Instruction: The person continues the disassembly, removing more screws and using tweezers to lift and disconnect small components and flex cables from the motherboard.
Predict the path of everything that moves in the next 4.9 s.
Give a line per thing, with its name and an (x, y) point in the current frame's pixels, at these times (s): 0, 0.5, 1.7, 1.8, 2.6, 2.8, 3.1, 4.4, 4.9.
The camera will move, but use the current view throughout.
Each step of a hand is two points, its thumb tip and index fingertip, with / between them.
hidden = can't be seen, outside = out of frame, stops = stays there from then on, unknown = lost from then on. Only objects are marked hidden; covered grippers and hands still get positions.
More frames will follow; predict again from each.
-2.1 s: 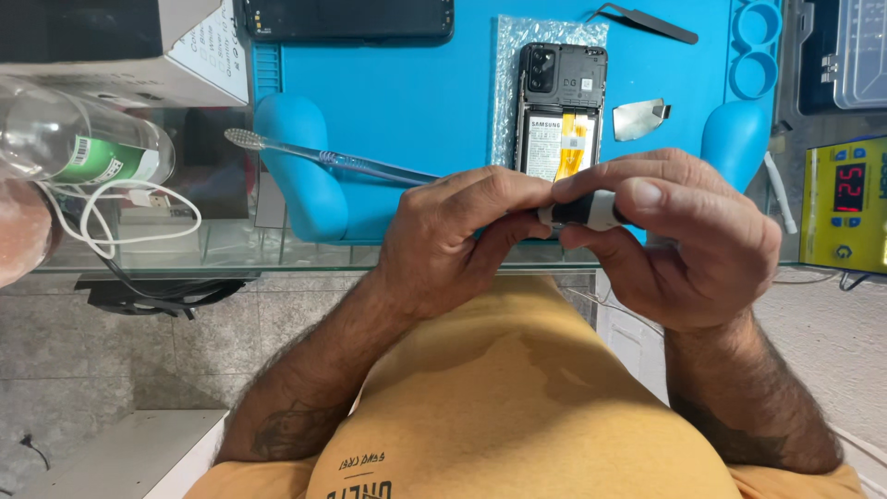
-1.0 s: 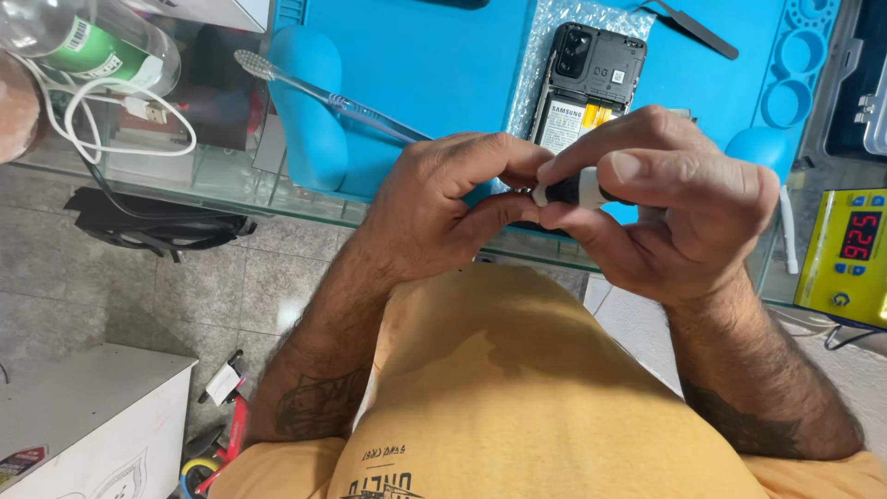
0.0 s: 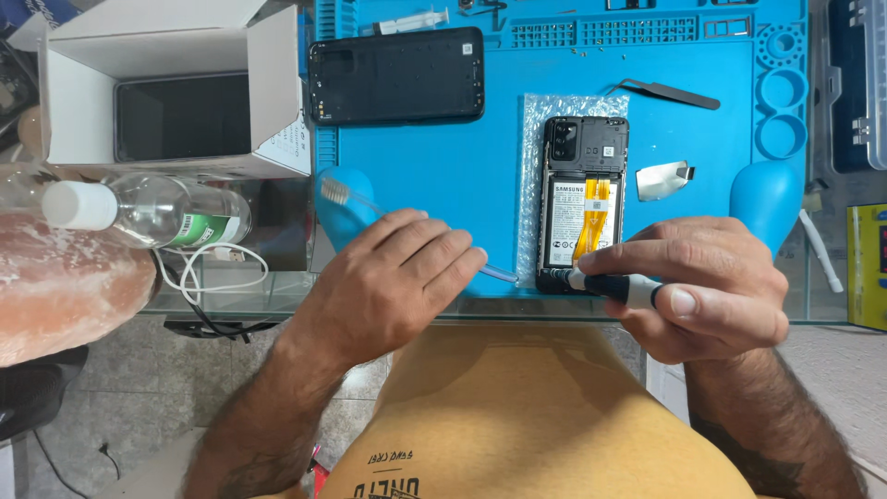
black and grey precision screwdriver: (621, 287) (617, 291) (599, 266) (600, 265) (632, 283) (633, 277) (624, 277) (617, 311) (618, 314)
clear blue toothbrush: (409, 234) (399, 218) (389, 165) (389, 165) (462, 207) (467, 223) (451, 210) stops
left hand: (458, 269)/(481, 260) (454, 260)/(461, 248) (554, 289)/(568, 256) (557, 289)/(568, 257) (496, 226)/(495, 212) (498, 242)/(502, 231) (543, 300)/(550, 238) (569, 309)/(577, 277) (571, 309)/(578, 278)
right hand: (617, 318)/(669, 303) (608, 319)/(674, 306) (564, 292)/(636, 246) (565, 291)/(638, 242) (612, 292)/(705, 296) (609, 291)/(705, 284) (601, 286)/(698, 288) (474, 121)/(485, 112) (463, 118)/(476, 112)

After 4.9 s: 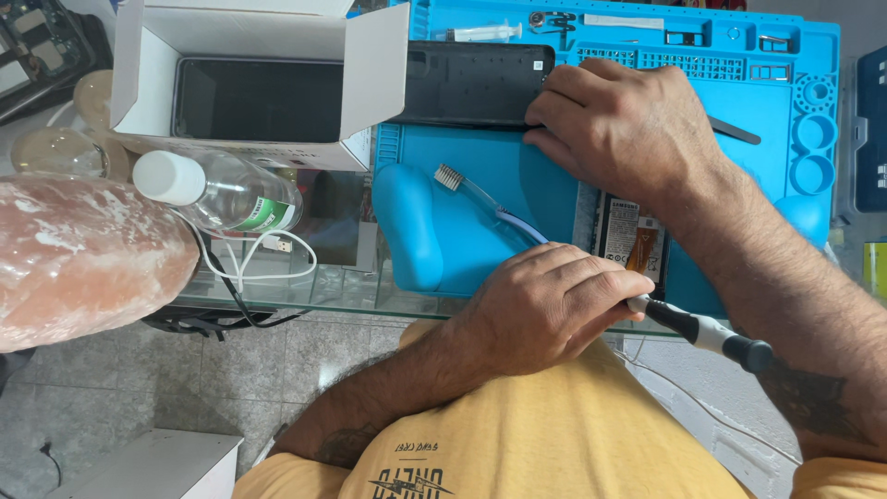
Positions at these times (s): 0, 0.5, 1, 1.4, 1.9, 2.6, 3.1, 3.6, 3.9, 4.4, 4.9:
black and grey precision screwdriver: (692, 327) (693, 327) (691, 331) (685, 333) (686, 333) (682, 317) (856, 277) (775, 301) (790, 299) (706, 290) (686, 283)
clear blue toothbrush: (506, 216) (506, 216) (506, 216) (506, 216) (506, 216) (506, 216) (519, 228) (513, 240) (521, 235) (534, 223) (534, 223)
black phone back cover: (473, 85) (473, 85) (473, 85) (469, 109) (481, 104) (507, 102) stops
left hand: (643, 320)/(649, 290) (645, 319)/(648, 291) (644, 318)/(645, 294) (636, 320)/(637, 302) (635, 320)/(634, 302) (632, 322)/(641, 292) (560, 288)/(592, 248) (519, 283)/(543, 297) (511, 261)/(551, 256) (649, 304)/(661, 278) (639, 298)/(647, 279)
right hand: (530, 129)/(543, 125) (524, 131)/(541, 113) (491, 152)/(489, 76) (437, 145)/(398, 63) (469, 155)/(395, 64) (692, 174)/(646, 98) (825, 308)/outside (738, 317)/(829, 275) (750, 321)/outside (677, 314)/(756, 268) (662, 304)/(717, 263)

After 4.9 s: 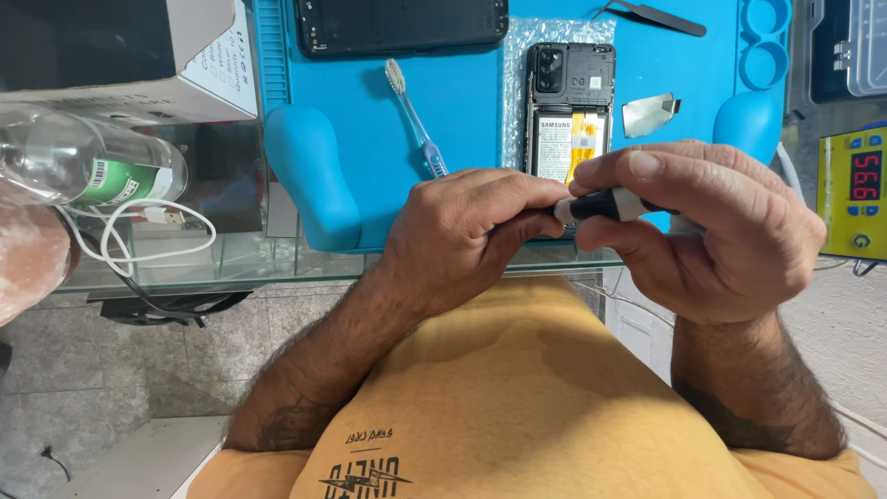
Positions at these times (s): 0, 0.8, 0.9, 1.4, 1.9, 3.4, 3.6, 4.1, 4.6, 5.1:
black and grey precision screwdriver: (607, 205) (594, 206) (587, 209) (571, 224) (572, 221) (589, 217) (587, 216) (590, 213) (575, 233) (584, 214)
left hand: (561, 229)/(570, 207) (550, 223)/(567, 206) (553, 236)/(581, 184) (558, 274)/(570, 201) (562, 233)/(580, 207) (574, 236)/(581, 199) (573, 238)/(580, 201) (568, 233)/(581, 199) (572, 241)/(565, 228) (565, 241)/(562, 194)
right hand: (579, 233)/(635, 176) (552, 222)/(619, 176) (538, 247)/(610, 176) (573, 254)/(581, 206) (572, 242)/(593, 202) (608, 232)/(603, 197) (607, 233)/(607, 191) (593, 240)/(603, 188) (618, 246)/(555, 202) (565, 256)/(569, 169)

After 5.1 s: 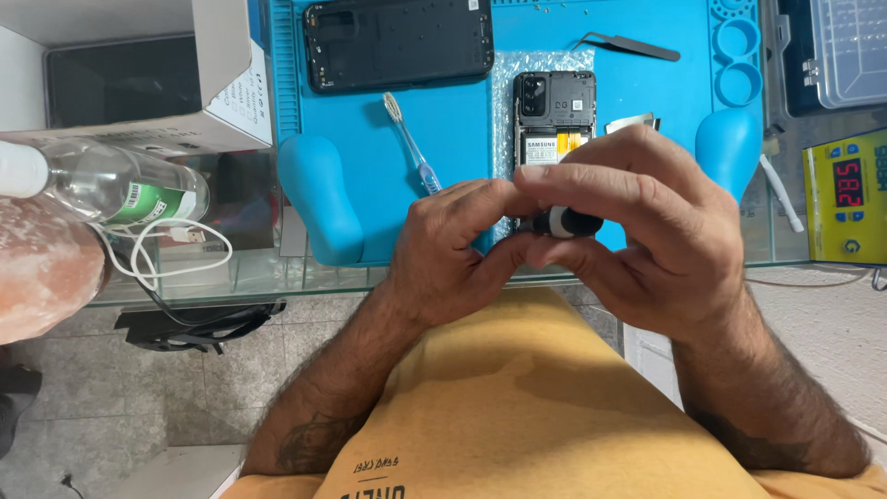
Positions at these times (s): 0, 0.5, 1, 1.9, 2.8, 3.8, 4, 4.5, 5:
black and grey precision screwdriver: (560, 222) (540, 224) (534, 228) hidden (442, 179) (359, 342) (358, 337) (383, 347) (376, 336)
left hand: (547, 249)/(544, 207) (550, 243)/(548, 223) (541, 242)/(544, 219) (532, 236)/(538, 219) (481, 221)/(492, 198) (344, 323)/(376, 294) (338, 327)/(377, 297) (365, 335)/(393, 306) (357, 328)/(391, 298)
right hand: (540, 259)/(539, 180) (584, 227)/(541, 197) (540, 245)/(520, 199) (530, 261)/(512, 186) (526, 226)/(535, 192) (307, 130)/(332, 117) (304, 133)/(297, 103) (306, 134)/(297, 104) (309, 114)/(294, 102)

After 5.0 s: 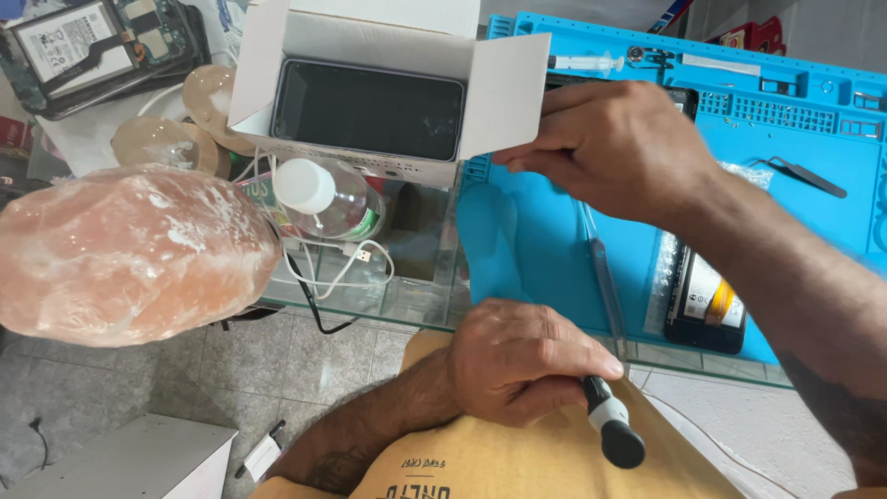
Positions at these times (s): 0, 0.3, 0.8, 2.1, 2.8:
black and grey precision screwdriver: (607, 413) (619, 389) (823, 387) (812, 345) (813, 348)
left hand: (592, 401)/(617, 377) (607, 383)/(626, 357) (759, 399)/(759, 361) (781, 366)/(759, 336) (781, 365)/(761, 338)
right hand: (517, 169)/(502, 153) (701, 230)/(696, 223) (769, 414)/outside (795, 363)/(856, 343) (795, 371)/(872, 348)

